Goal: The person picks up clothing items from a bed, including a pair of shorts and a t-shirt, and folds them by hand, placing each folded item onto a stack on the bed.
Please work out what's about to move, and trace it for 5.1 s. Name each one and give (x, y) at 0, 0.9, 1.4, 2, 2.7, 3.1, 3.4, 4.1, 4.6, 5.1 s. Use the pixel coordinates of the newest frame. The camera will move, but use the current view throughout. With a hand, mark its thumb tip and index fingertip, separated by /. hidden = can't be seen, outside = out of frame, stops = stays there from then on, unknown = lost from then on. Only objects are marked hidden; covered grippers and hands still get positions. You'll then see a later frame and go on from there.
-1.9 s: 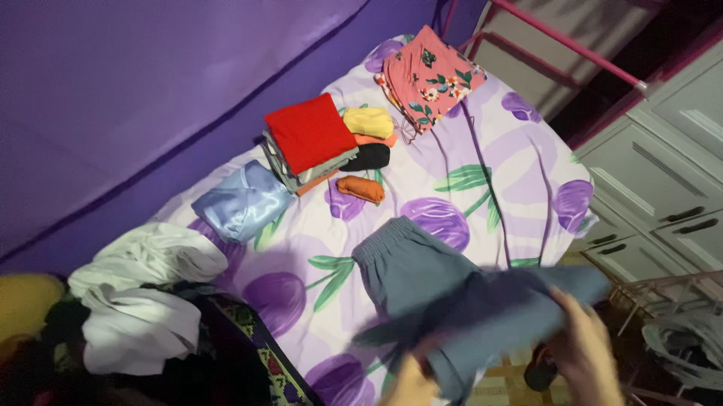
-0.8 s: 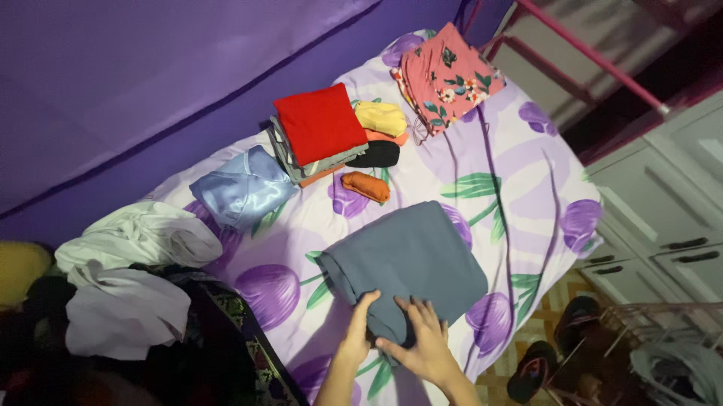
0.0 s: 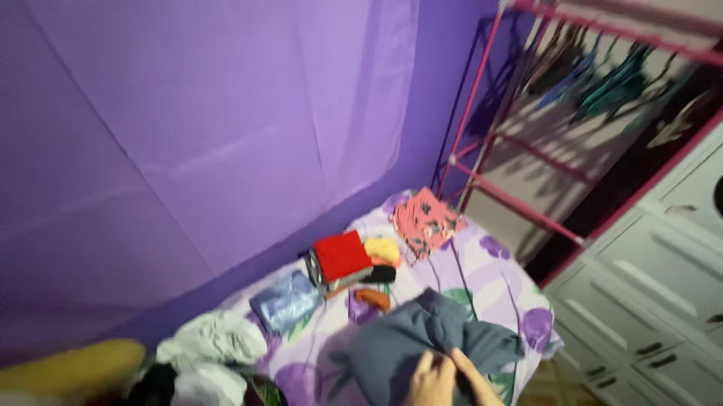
gray-blue pants: (424, 344) (515, 323) (504, 240) (492, 267) stops
black shorts: (152, 388) (152, 388) (152, 388) (152, 388) (152, 388) (152, 388) (152, 388) (152, 388) outside outside
left hand: (452, 367)/(450, 356) (459, 303)/(460, 300) (453, 257)/(454, 256) (429, 279)/(429, 279) outside outside outside outside outside outside
right hand: (463, 352)/(447, 348) (527, 312)/(516, 316) (544, 250)/(536, 252) (526, 286)/(517, 285) outside outside outside outside outside outside

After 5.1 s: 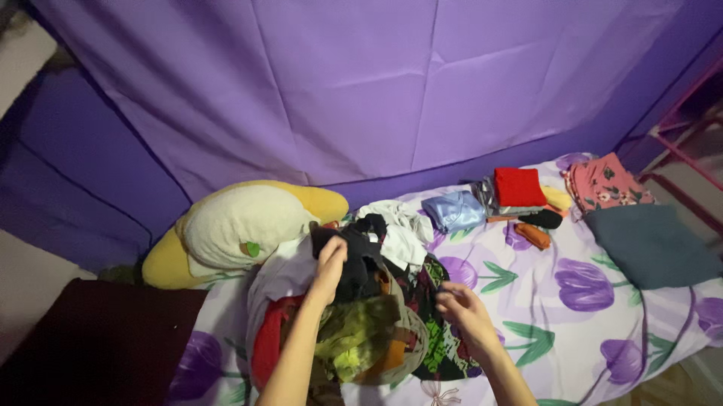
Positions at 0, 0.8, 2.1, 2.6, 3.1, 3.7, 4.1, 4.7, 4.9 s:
black shorts: (351, 259) (452, 271) (496, 276) (464, 252) (493, 238) (537, 258) (504, 252) (477, 276) (463, 260)
left hand: (345, 250)/(345, 255) (407, 201)/(407, 205) (473, 208)/(497, 222) (467, 169)/(497, 178) (486, 164)/(522, 175) (479, 266)/(470, 259) (454, 267)/(437, 265) (432, 212)/(460, 222) (422, 203)/(466, 210)
right hand: (446, 297)/(443, 286) (509, 213)/(490, 228) (540, 194)/(546, 180) (495, 211)/(488, 218) (540, 193)/(518, 196) (562, 220)/(570, 205) (580, 247)/(595, 196) (573, 286)/(567, 286) (561, 286)/(553, 283)

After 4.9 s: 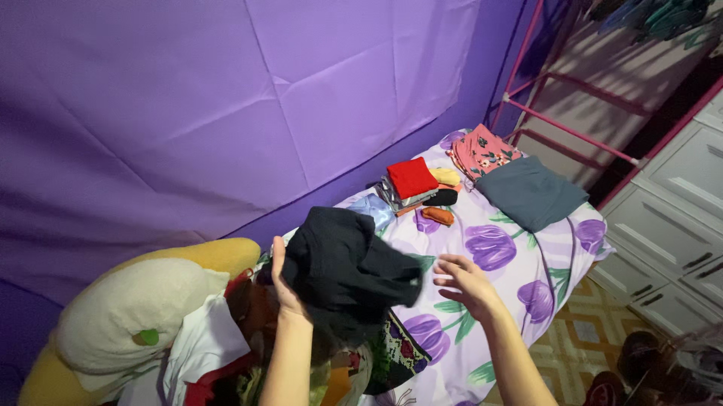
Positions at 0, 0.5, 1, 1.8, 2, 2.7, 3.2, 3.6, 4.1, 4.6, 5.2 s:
black shorts: (348, 274) (377, 293) (393, 288) (408, 274) (419, 255) (370, 277) (365, 272) (375, 287) (385, 280) (389, 283) (405, 273)
left hand: (281, 238)/(323, 231) (327, 250)/(356, 252) (339, 265)/(354, 261) (398, 272)/(387, 257) (407, 295)/(398, 273) (323, 245)/(357, 234) (303, 234)/(343, 232) (309, 233)/(347, 235) (309, 230)/(354, 233) (328, 229)/(365, 235) (349, 240)/(371, 253)
right hand: (442, 262)/(438, 261) (393, 262)/(385, 252) (440, 240)/(442, 241) (418, 235)/(417, 229) (430, 220)/(432, 220) (445, 238)/(435, 240) (441, 234)/(408, 250) (459, 234)/(413, 240) (465, 238)/(416, 248) (449, 243)/(423, 241) (474, 226)/(460, 224)

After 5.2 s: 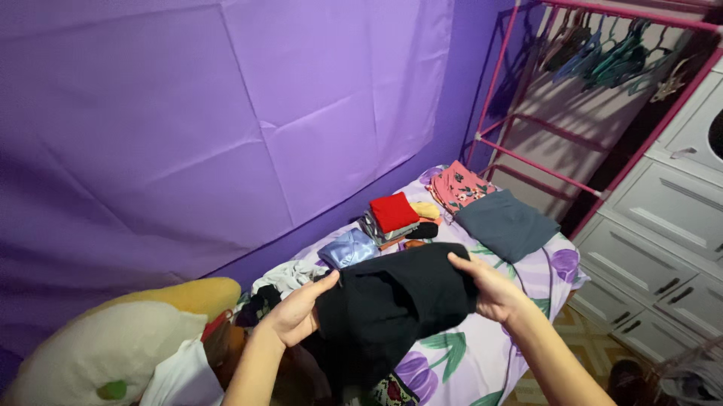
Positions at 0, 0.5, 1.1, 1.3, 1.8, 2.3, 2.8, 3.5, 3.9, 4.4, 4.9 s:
black shorts: (390, 307) (370, 321) (379, 308) (368, 288) (348, 240) (367, 261) (389, 283) (416, 274) (422, 291) (430, 291) (471, 306)
left hand: (334, 276)/(356, 288) (346, 279)/(370, 284) (320, 269)/(332, 276) (323, 252)/(338, 251) (364, 237)/(362, 226) (315, 224)/(323, 203) (292, 250)/(286, 243) (315, 253)/(305, 256) (318, 265)/(342, 255) (345, 277)/(335, 262) (391, 270)/(385, 260)
right hand: (452, 257)/(440, 256) (411, 293)/(391, 299) (434, 268)/(428, 265) (449, 256)/(451, 244) (353, 313)/(356, 282) (403, 294)/(399, 275) (491, 261)/(469, 237) (526, 257)/(516, 235) (513, 263)/(517, 243) (530, 275)/(536, 264) (582, 301)/(594, 291)

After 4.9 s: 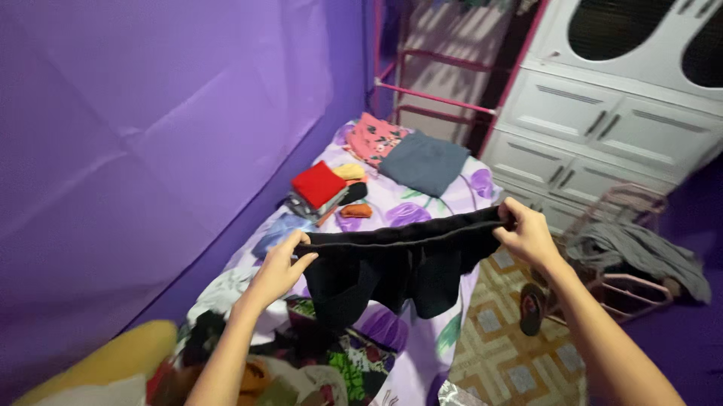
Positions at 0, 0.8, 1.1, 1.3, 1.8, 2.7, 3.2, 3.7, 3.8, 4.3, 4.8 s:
black shorts: (401, 268) (423, 248) (416, 231) (404, 266) (393, 276) (401, 286) (401, 277) (400, 281) (399, 275) (397, 269) (400, 266)
left hand: (314, 257)/(305, 247) (368, 215)/(365, 201) (352, 218)/(348, 203) (332, 263)/(330, 246) (326, 268)/(323, 256) (406, 329)/(400, 327) (389, 335)/(397, 313) (394, 325)/(395, 319) (392, 308)/(393, 305) (386, 285)/(382, 274) (351, 299)/(350, 294)
right hand: (497, 230)/(505, 218) (486, 211)/(491, 207) (483, 206)/(485, 205) (476, 239)/(476, 237) (450, 257)/(454, 248) (461, 310)/(472, 302) (434, 326)/(430, 303) (423, 321)/(420, 317) (421, 307)/(420, 307) (389, 302)/(389, 282) (395, 305)/(392, 284)

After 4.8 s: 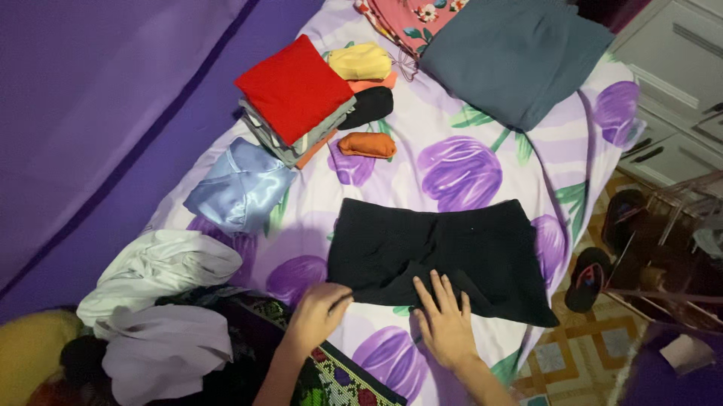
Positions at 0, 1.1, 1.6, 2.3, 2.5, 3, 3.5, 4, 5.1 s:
black shorts: (436, 257) (428, 255) (428, 257) (441, 257) (437, 258) (441, 257) (460, 264) (467, 267) (487, 275)
left hand: (348, 301)/(348, 290) (429, 313)/(441, 283) (433, 316)/(442, 281) (349, 299)/(334, 270) (341, 297)/(296, 284) (368, 271)/(345, 268) (417, 300)/(408, 288) (438, 316)/(424, 303) (454, 349)/(452, 326)
right hand: (418, 312)/(418, 277) (494, 337)/(496, 306) (467, 313)/(480, 281) (431, 322)/(429, 288) (424, 310)/(426, 280) (420, 308)/(420, 283) (421, 306)/(428, 288) (448, 296)/(438, 297) (538, 328)/(537, 322)

